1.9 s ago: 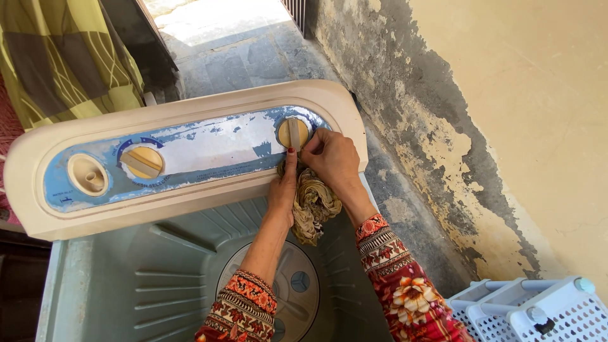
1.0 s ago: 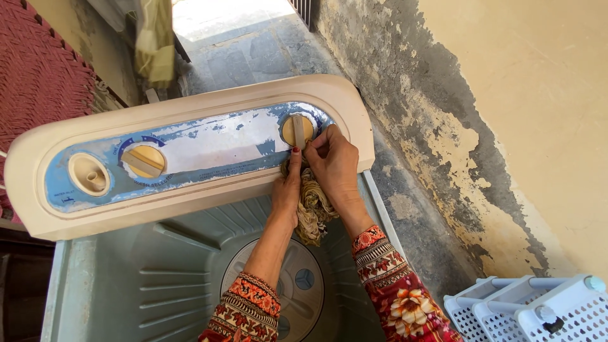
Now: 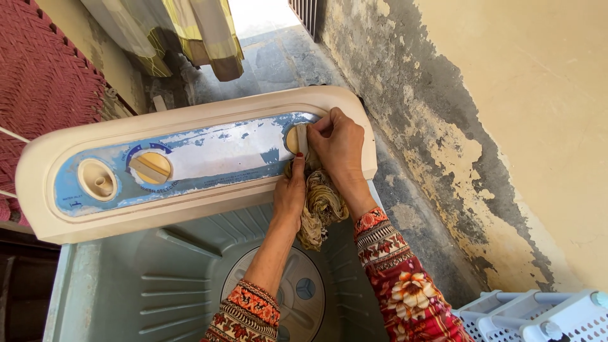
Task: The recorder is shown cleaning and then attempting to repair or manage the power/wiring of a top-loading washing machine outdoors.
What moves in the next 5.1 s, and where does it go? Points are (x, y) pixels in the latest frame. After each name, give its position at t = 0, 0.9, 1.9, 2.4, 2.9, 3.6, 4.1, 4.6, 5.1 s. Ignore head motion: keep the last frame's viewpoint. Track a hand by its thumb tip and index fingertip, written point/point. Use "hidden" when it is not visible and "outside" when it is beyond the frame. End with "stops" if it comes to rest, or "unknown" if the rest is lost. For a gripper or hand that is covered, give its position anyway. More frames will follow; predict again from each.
crumpled olive patterned cleaning cloth: (320, 206) (314, 213) (317, 210) (288, 252) (206, 231) (193, 228) stops
left hand: (299, 155)/(310, 179) (299, 159)/(308, 175) (301, 160)/(307, 176) (271, 213)/(275, 246) (160, 201)/(198, 206) (156, 180)/(192, 203) (153, 178)/(191, 208) stops
right hand: (310, 125)/(320, 129) (313, 162)/(321, 163) (313, 139)/(322, 143) (300, 188)/(304, 189) (179, 160)/(189, 159) (153, 165)/(159, 163) (154, 171)/(159, 169) (153, 166)/(158, 167) (141, 168)/(147, 165)

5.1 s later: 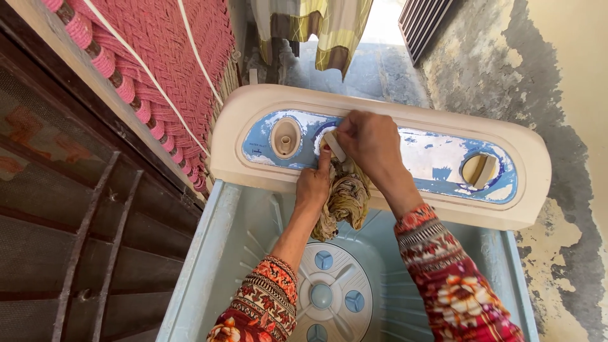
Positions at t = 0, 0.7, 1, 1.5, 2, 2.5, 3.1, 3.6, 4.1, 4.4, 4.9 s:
crumpled olive patterned cleaning cloth: (345, 198) (342, 201) (347, 200) (346, 200) (345, 200) (346, 200) (346, 200) (348, 200) (343, 201) (342, 208) (332, 309)
left hand: (328, 146)/(329, 184) (327, 146)/(330, 181) (330, 148)/(330, 187) (331, 146)/(332, 184) (331, 146)/(330, 184) (331, 146)/(330, 184) (331, 146)/(330, 185) (332, 146)/(331, 185) (331, 144)/(331, 181) (331, 155)/(327, 181) (331, 296)/(310, 259)
right hand: (341, 134)/(347, 134) (352, 149)/(354, 148) (355, 150)/(359, 149) (346, 133)/(349, 134) (358, 158)/(360, 156) (349, 140)/(353, 138) (353, 145)/(357, 147) (347, 132)/(350, 132) (357, 147)/(359, 149) (366, 173)/(371, 172) (374, 270)/(371, 265)

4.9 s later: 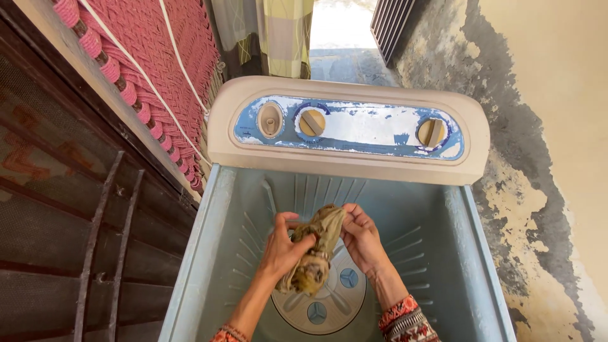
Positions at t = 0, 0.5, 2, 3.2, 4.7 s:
crumpled olive patterned cleaning cloth: (314, 249) (317, 307) (322, 198) (321, 162) (316, 172)
left hand: (312, 237)/(294, 215) (311, 281)/(307, 274) (279, 185)/(278, 174) (295, 131)/(295, 135) (304, 140)/(298, 143)
right hand: (345, 214)/(343, 210) (344, 274)/(338, 266) (340, 196)/(344, 180) (320, 139)/(331, 131) (314, 143)/(332, 130)

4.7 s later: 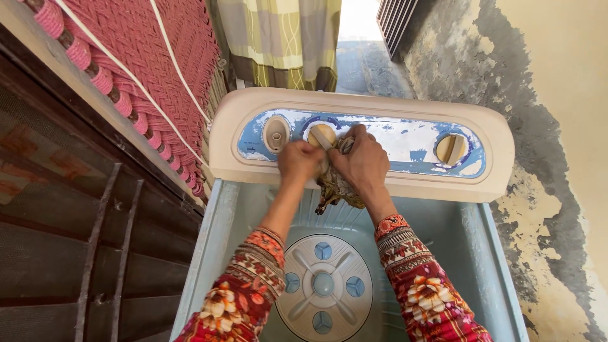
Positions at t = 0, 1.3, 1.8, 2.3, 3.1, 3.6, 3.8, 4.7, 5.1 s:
crumpled olive patterned cleaning cloth: (334, 181) (329, 179) (329, 185) (351, 219) outside outside outside outside outside
left hand: (320, 146)/(313, 150) (310, 139)/(304, 144) (320, 151)/(314, 156) (323, 188)/(317, 189) outside outside outside outside outside
right hand: (333, 151)/(352, 137) (330, 154)/(350, 137) (328, 154)/(348, 136) (351, 209)/(355, 193) outside outside outside outside outside

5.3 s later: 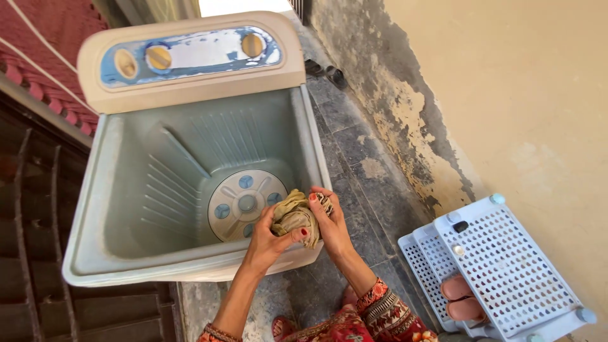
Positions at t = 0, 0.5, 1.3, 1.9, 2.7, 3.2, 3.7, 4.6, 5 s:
crumpled olive patterned cleaning cloth: (297, 218) (415, 209) (348, 151) (311, 124) (332, 125) stops
left hand: (305, 234)/(288, 205) (420, 203)/(395, 186) (340, 133)/(335, 132) (287, 117)/(283, 120) (381, 133)/(364, 128) (345, 50)/(324, 36) (318, 27)/(297, 13) (306, 14)/outside (313, 16)/(296, 1)
right hand: (315, 198)/(310, 193) (440, 194)/(432, 172) (389, 140)/(382, 139) (350, 89)/(343, 86) (372, 100)/(355, 100) (357, 61)/(348, 58) (343, 44)/(334, 44) (335, 36)/(329, 43) (343, 37)/(336, 43)

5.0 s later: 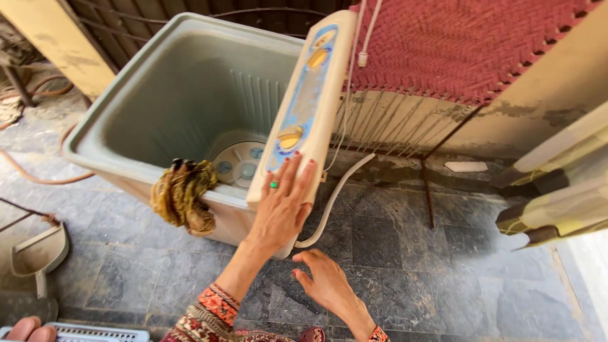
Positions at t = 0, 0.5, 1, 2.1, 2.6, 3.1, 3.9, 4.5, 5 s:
small white plastic cap: hidden outside outside outside outside outside outside (183, 285) (291, 263)
left hand: (309, 206)/(310, 162) (139, 280)/(141, 242) outside/(48, 329) outside outside outside/(9, 339) (3, 291)/(5, 282) (187, 301)/(187, 276) (279, 287)/(280, 253)
right hand: (295, 273)/(298, 260) (179, 276)/(181, 253) (69, 341)/(47, 322) outside outside outside outside (188, 291)/(183, 270) (288, 268)/(286, 250)

